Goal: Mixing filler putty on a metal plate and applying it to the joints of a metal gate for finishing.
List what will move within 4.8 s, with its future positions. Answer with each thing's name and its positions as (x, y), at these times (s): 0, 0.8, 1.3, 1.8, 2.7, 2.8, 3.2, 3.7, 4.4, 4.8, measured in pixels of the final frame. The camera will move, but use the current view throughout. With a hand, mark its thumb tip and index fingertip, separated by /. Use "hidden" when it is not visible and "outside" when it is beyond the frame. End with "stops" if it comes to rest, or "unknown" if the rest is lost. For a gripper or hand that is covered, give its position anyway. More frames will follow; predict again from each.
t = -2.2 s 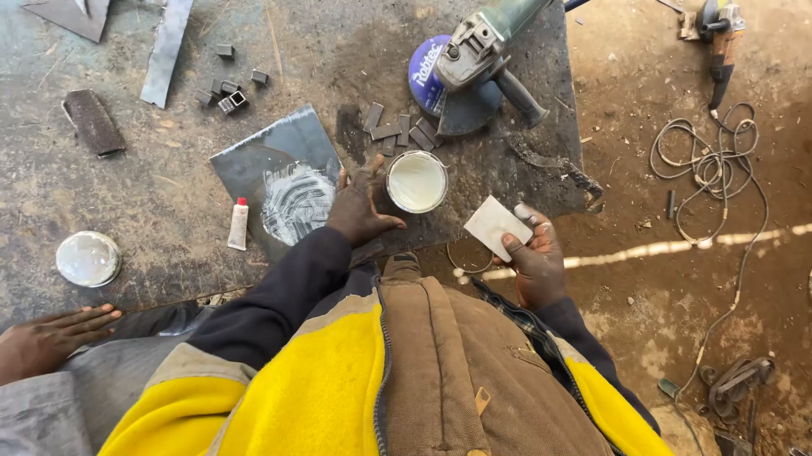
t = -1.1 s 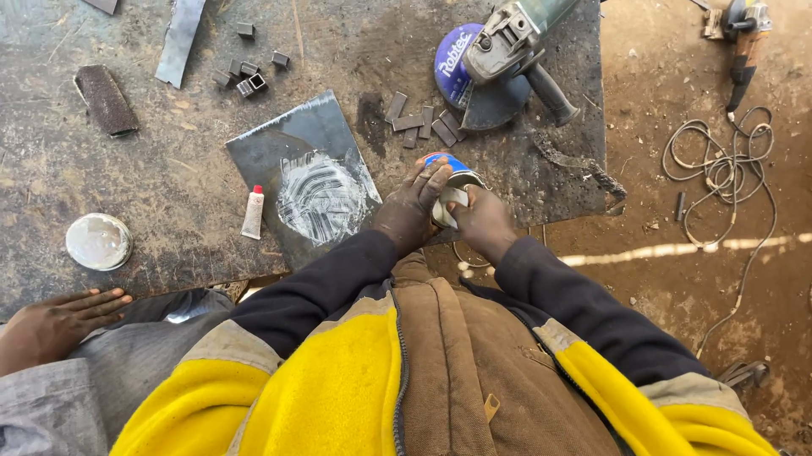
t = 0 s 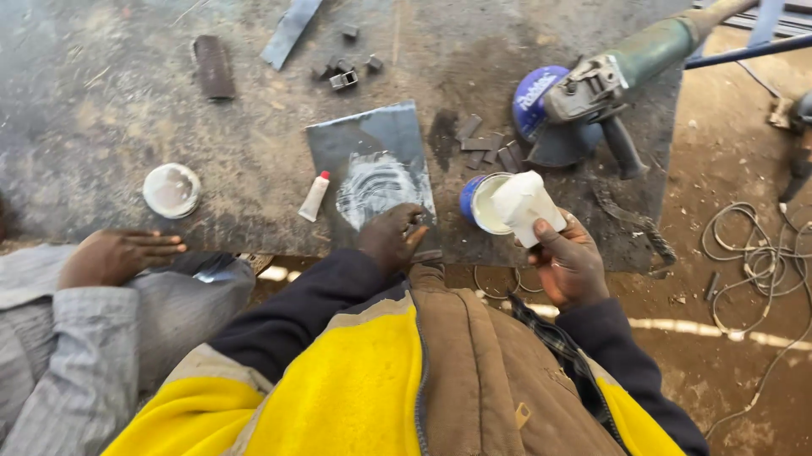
white putty spreader: (532, 212) (379, 230) (489, 218) (495, 189) (494, 202) (496, 202) (507, 211) (530, 200) (407, 212) (400, 244)
left hand: (425, 229)/(419, 211) (346, 245)/(346, 212) (351, 247)/(345, 220) (482, 219)/(479, 178) (479, 218)/(475, 175) (480, 220)/(477, 176) (478, 230)/(473, 180) (363, 262)/(356, 241) (361, 267)/(361, 231) (355, 265)/(362, 232)
right hand: (538, 222)/(542, 214) (390, 247)/(384, 239) (496, 234)/(498, 225) (502, 195)/(494, 190) (493, 200)/(490, 194) (499, 200)/(496, 196) (516, 207)/(513, 201) (537, 206)/(544, 214) (407, 228)/(409, 209) (407, 259)/(408, 247)

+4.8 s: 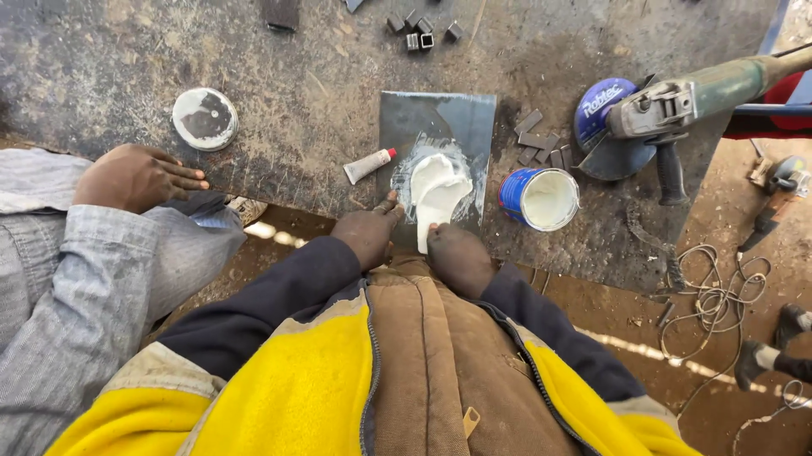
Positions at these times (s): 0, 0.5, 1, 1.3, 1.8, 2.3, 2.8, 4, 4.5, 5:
white putty spreader: (429, 228) (536, 217) (529, 201) (529, 205) (534, 202) (540, 211) (457, 197) (501, 246) (574, 254) (539, 181)
left hand: (389, 242)/(401, 210) (394, 245)/(397, 210) (395, 242)/(390, 211) (402, 242)/(394, 211) (509, 248)/(509, 200) (433, 244)/(422, 240) (386, 237)/(379, 247) (364, 209)/(349, 210) (455, 214)/(457, 187) (443, 252)/(435, 235)
right hand: (434, 245)/(437, 233) (544, 233)/(548, 221) (531, 205)/(537, 209) (536, 208)/(531, 206) (541, 203)/(537, 203) (548, 223)/(547, 215) (458, 216)/(462, 196) (508, 262)/(508, 258) (579, 265)/(574, 265) (544, 194)/(557, 176)

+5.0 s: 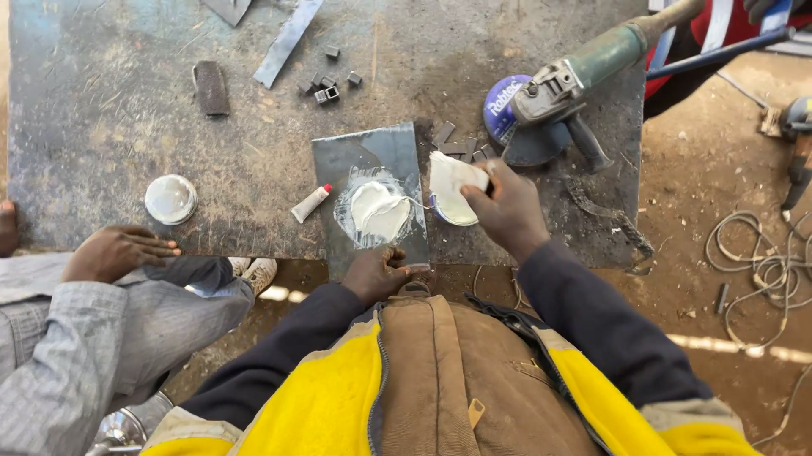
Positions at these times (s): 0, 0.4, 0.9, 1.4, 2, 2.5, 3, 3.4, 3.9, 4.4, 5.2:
blue can of filler putty: (455, 205) (455, 205) (455, 205) (455, 205) (455, 205) (455, 205) (455, 205) (455, 205) (466, 201) (469, 54) (454, 54)
round metal can lid: (170, 199) (170, 199) (170, 199) (177, 198) (442, 219) (447, 202) (456, 197) (474, 198) (468, 201) (471, 40) (457, 44)
white putty spreader: (457, 179) (434, 195) (536, 217) (503, 292) (511, 290) (521, 291) (536, 277) (545, 269) (534, 271) (542, 286) (435, 209)
left hand: (407, 269)/(402, 255) (362, 275)/(357, 263) (263, 242)/(263, 241) (205, 211)/(128, 193) (436, 217)/(429, 206) (426, 202)/(420, 209) (442, 200)/(414, 194) (495, 243)/(491, 168) (455, 234)/(487, 172) (456, 92)/(464, 2) (332, 269)/(326, 275)
right hand: (463, 189)/(473, 170) (436, 185)/(443, 177) (549, 230)/(556, 222) (517, 304)/(516, 296) (523, 299)/(527, 293) (532, 298)/(536, 295) (544, 282)/(548, 279) (555, 275)/(556, 271) (545, 279)/(547, 275) (557, 298)/(556, 291) (443, 221)/(448, 214)

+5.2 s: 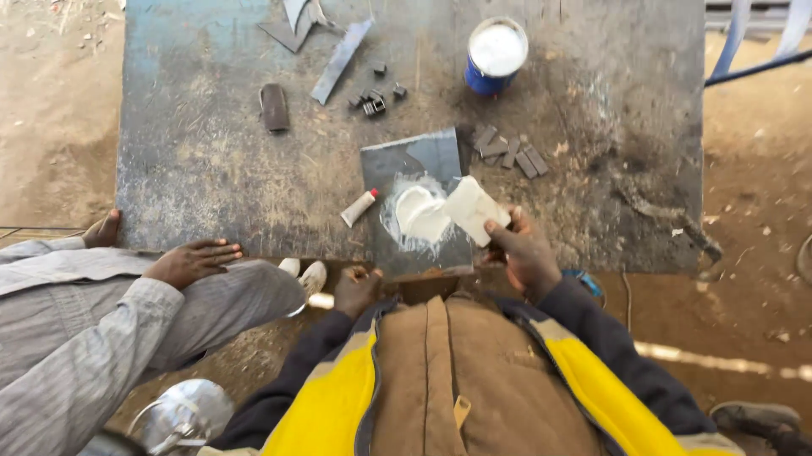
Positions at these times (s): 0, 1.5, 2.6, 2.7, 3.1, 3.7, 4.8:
white putty spreader: (477, 210) (498, 197) (519, 219) (510, 220) (482, 214) (464, 226) (478, 229)
left hand: (377, 273)/(372, 279) (391, 246)/(393, 244) (383, 246)/(379, 244) (388, 245)/(385, 245) (385, 239)/(385, 240) (378, 240)/(377, 235) (371, 240)/(368, 239)
right hand: (485, 222)/(490, 216) (509, 224)/(515, 214) (525, 232)/(512, 232) (518, 230)/(502, 239) (476, 239)/(488, 232) (453, 254)/(473, 268) (481, 220)/(484, 223)

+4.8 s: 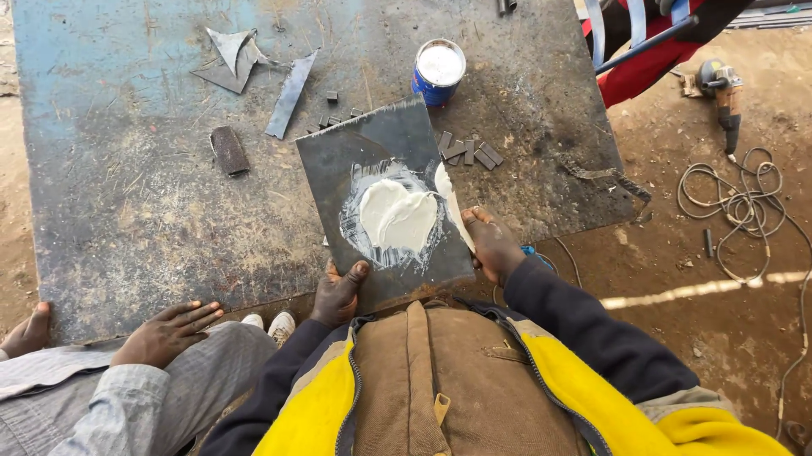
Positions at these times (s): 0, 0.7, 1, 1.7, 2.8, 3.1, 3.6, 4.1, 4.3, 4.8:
white putty spreader: (458, 220) (444, 230) (465, 227) (451, 215) (432, 223) (468, 222) (481, 215) (475, 220) (480, 221) (467, 228)
metal mixing plate: (386, 203) (358, 192) (345, 183) (359, 187) (407, 202) (428, 210) (418, 201) stops
small red tube cap: (332, 201) (332, 201) (332, 201) (332, 201) (332, 201) (332, 201) (332, 201) (341, 200) (338, 210) (363, 220)
left hand: (362, 256)/(357, 256) (342, 257)/(337, 252) (338, 251)/(337, 248) (345, 266)/(345, 270) (391, 240)/(385, 242) (408, 241)/(399, 246) (383, 234)/(365, 240) (343, 239)/(320, 237) (336, 242)/(327, 243) (332, 249)/(330, 248)
right hand: (461, 210)/(460, 215) (456, 220)/(453, 229) (482, 207)/(479, 217) (457, 216)/(470, 213) (431, 251)/(434, 253) (483, 226)/(491, 223) (498, 205)/(502, 209) (478, 220)/(490, 213) (488, 222)/(498, 220) (481, 224)/(491, 222)

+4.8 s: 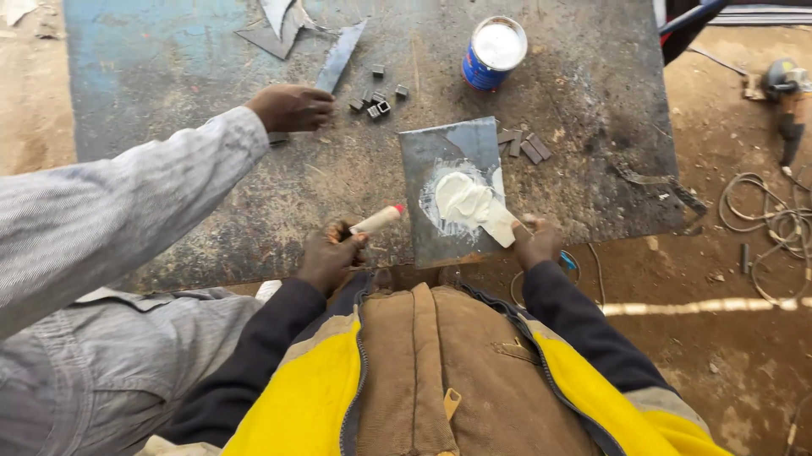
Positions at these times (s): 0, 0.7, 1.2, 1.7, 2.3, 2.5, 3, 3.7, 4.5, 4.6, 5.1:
small hardener tube: (376, 220) (479, 214) (487, 216) (488, 223) (498, 224) (478, 217) (426, 212) (418, 215) stops
small red tube cap: (400, 208) (462, 208) (521, 208) (522, 214) (530, 220) (542, 202) (549, 213) (559, 216) (563, 219) stops
left hand: (365, 234)/(362, 231) (457, 212)/(454, 221) (454, 217)/(451, 225) (458, 225)/(456, 233) (467, 222)/(465, 234) (451, 216)/(451, 225) (404, 215)/(402, 222) (402, 222)/(398, 227) (409, 216)/(405, 221) stops
right hand: (516, 221)/(526, 220) (501, 207)/(502, 225) (511, 207)/(514, 216) (509, 216)/(508, 212) (523, 207)/(521, 224) (529, 204)/(535, 200) (539, 216)/(539, 213) (548, 218)/(547, 216) (551, 223)/(550, 219) stops

